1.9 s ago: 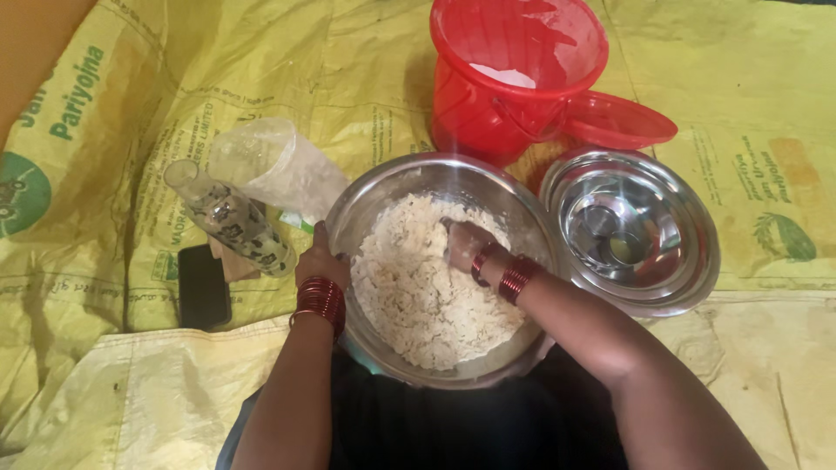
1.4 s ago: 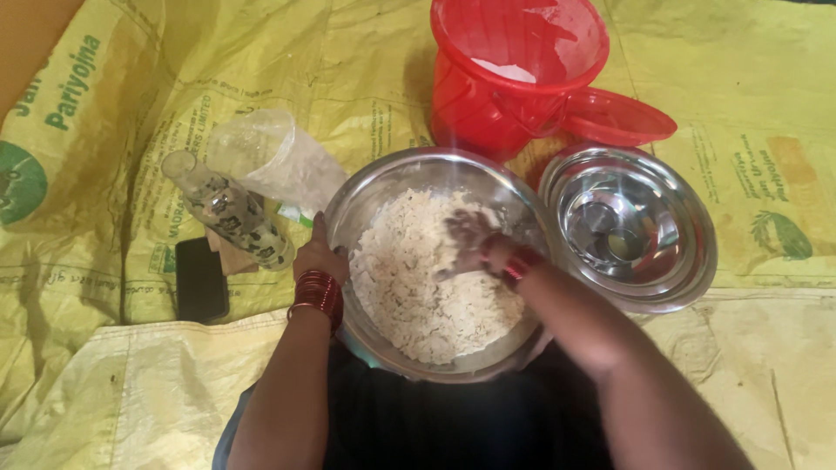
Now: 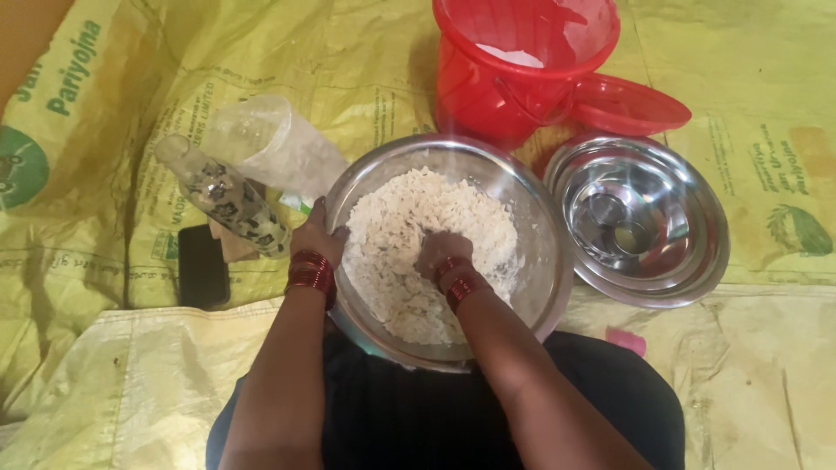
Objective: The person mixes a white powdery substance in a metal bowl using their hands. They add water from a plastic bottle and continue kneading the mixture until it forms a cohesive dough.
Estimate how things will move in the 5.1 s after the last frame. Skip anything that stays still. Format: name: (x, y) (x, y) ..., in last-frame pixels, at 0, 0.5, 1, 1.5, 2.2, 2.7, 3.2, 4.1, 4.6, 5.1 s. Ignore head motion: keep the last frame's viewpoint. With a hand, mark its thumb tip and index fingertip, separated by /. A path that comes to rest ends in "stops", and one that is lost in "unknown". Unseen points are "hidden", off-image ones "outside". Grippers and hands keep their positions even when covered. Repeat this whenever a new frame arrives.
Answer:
crumbly white flour dough: (428, 256) (428, 255) (428, 255) (431, 254) (435, 262) (439, 269) (435, 266) (431, 276) (434, 271) (433, 267)
left hand: (348, 230)/(321, 196) (348, 229)/(321, 195) (348, 230)/(321, 197) (350, 230)/(319, 199) (337, 213)/(332, 199) (349, 222)/(329, 197) (349, 218)/(329, 200) (347, 223)/(326, 200) stops
right hand: (426, 256)/(432, 257) (456, 223)/(449, 201) (444, 232)/(445, 204) (435, 249)/(432, 219) (368, 217)/(371, 185) (395, 261)/(381, 249) (453, 226)/(453, 226) (405, 292)/(367, 250) (456, 215)/(451, 192) (428, 235)/(442, 233)

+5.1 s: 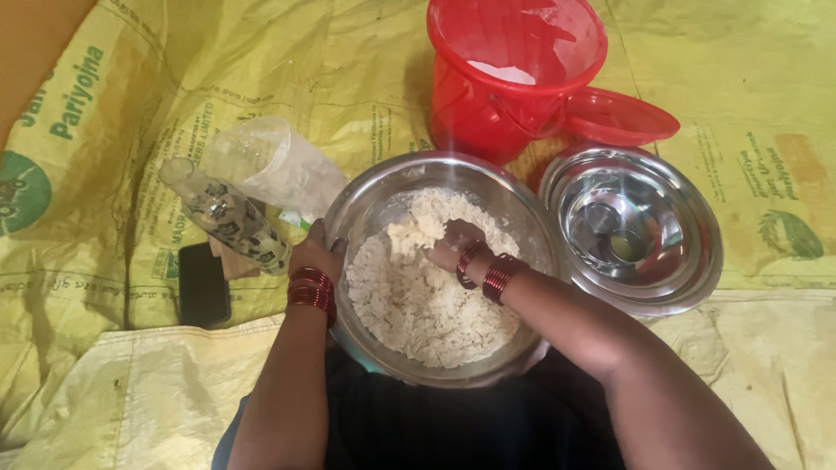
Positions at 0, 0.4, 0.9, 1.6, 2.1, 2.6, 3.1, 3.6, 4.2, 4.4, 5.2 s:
left hand: (344, 241)/(321, 220) (344, 242)/(321, 227) (347, 242)/(325, 239) (346, 242)/(322, 240) (347, 244)/(322, 240) (348, 242)/(323, 238) (347, 241)/(321, 237) (340, 241)/(313, 244) (340, 244)/(317, 243) (341, 244)/(318, 242) (328, 237)/(324, 241)
right hand: (427, 248)/(441, 245) (479, 252)/(491, 230) (399, 304)/(391, 245) (461, 243)/(476, 210) (465, 247)/(467, 238) (456, 245)/(466, 218) (380, 262)/(376, 222) (471, 310)/(490, 257) (446, 313)/(425, 293) (479, 284)/(457, 259) (369, 227)/(392, 197)

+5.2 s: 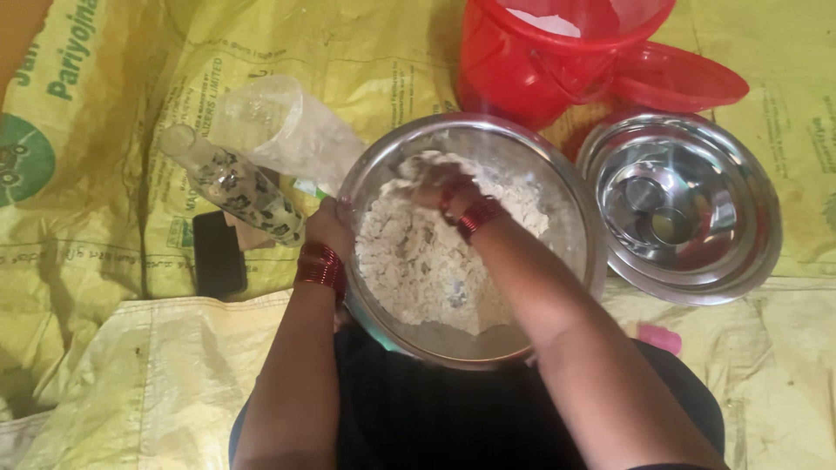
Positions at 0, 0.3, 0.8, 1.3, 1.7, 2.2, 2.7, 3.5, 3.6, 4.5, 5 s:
clear plastic bottle with black floral print: (238, 187) (238, 187) (238, 187) (238, 187) (239, 182) (236, 179) (261, 167) (358, 224) (362, 222) (362, 221) (330, 208)
crumbly white flour dough: (444, 245) (456, 240) (461, 232) (459, 231) (461, 234) (460, 239) (447, 236) (446, 242) stops
left hand: (347, 205)/(342, 208) (353, 199)/(340, 213) (353, 196)/(328, 206) (287, 221)/(206, 221) (293, 213)/(225, 198) (293, 196)/(228, 181) (302, 196)/(240, 162) (372, 242)/(368, 180) (373, 242)/(376, 183) (366, 212)/(393, 189) (349, 230)/(334, 167)
right hand: (391, 195)/(414, 163) (394, 289)/(377, 261) (454, 255)/(437, 234) (496, 188)/(513, 161) (470, 242)/(480, 189) (463, 229)/(448, 199) (476, 203)/(481, 189) (488, 208)/(502, 200) (490, 207)/(498, 205) (506, 201)/(479, 203) (465, 162)/(450, 166)

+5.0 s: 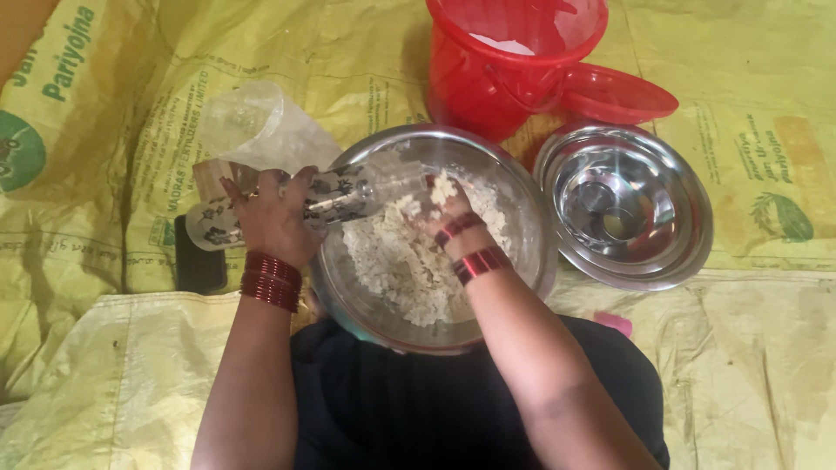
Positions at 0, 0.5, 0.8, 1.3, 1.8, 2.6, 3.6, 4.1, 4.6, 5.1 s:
clear plastic bottle with black floral print: (307, 204) (307, 201) (314, 200) (308, 214) (290, 215) (277, 205) (241, 187) (234, 181) stops
left hand: (326, 231)/(312, 172) (332, 229)/(305, 170) (335, 228)/(311, 170) (329, 237)/(331, 185) (297, 213)/(324, 189) (307, 226)/(266, 176) (284, 201)/(235, 179) (280, 194)/(196, 176) (310, 217)/(293, 230) (325, 231)/(307, 228)
right hand: (436, 173)/(423, 177) (469, 161)/(464, 169) (462, 263)/(467, 271) (437, 209)/(424, 209) (448, 189)/(437, 193) (416, 148)/(393, 154) (423, 251)/(420, 264) (459, 228)/(463, 217) (419, 290)/(434, 221) (434, 266)/(430, 249)

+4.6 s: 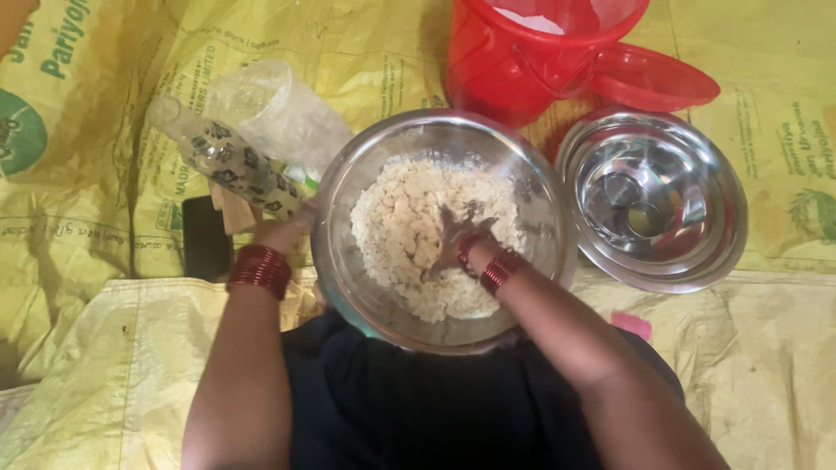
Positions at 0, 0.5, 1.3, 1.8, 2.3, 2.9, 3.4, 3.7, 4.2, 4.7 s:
left hand: (316, 198)/(298, 210) (332, 212)/(312, 209) (335, 213)/(316, 203) (339, 199)/(321, 201) (345, 211)/(320, 201) (344, 200)/(322, 198) (344, 201)/(321, 199) (342, 202)/(319, 200) (344, 200)/(320, 197) (335, 204)/(315, 204)
right hand: (427, 277)/(445, 205) (443, 252)/(439, 233) (458, 215)/(480, 183) (380, 279)/(360, 229) (404, 241)/(380, 214) (427, 213)/(432, 209) (387, 281)/(365, 237) (436, 219)/(444, 165) (413, 314)/(413, 260) (435, 223)/(422, 207)

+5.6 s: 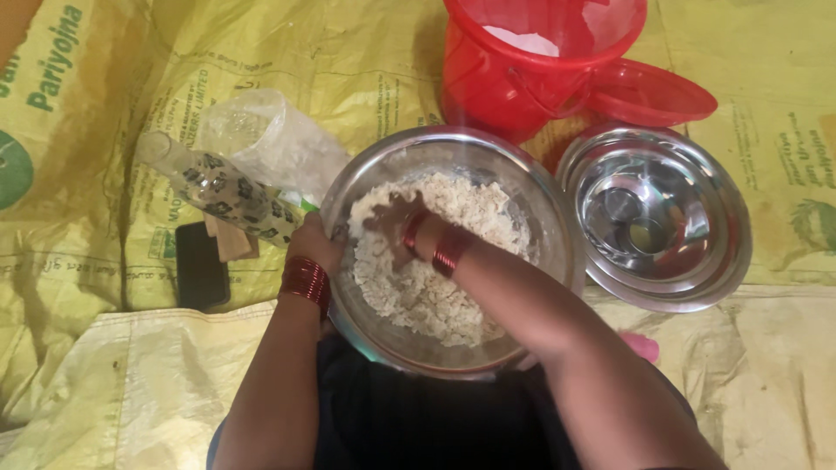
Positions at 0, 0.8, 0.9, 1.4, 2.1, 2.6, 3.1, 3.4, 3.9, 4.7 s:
crumbly white flour dough: (436, 256) (443, 256) (439, 256) (439, 244) (444, 241) (446, 250) (445, 242) (450, 240) (450, 232) (459, 244)
left hand: (345, 232)/(323, 226) (345, 224)/(324, 226) (347, 225)/(325, 225) (350, 231)/(328, 232) (362, 233)/(331, 232) (356, 234)/(326, 208) (348, 221)/(331, 204) (359, 231)/(330, 197) (355, 234)/(325, 197) (360, 227)/(333, 199)
right hand: (399, 273)/(368, 226) (460, 323)/(480, 259) (427, 334)/(447, 276) (452, 266)/(442, 246) (477, 217)/(487, 206) (451, 240)/(463, 202) (391, 286)/(371, 224) (424, 316)/(393, 290) (440, 243)/(431, 219) (435, 270)/(439, 252)

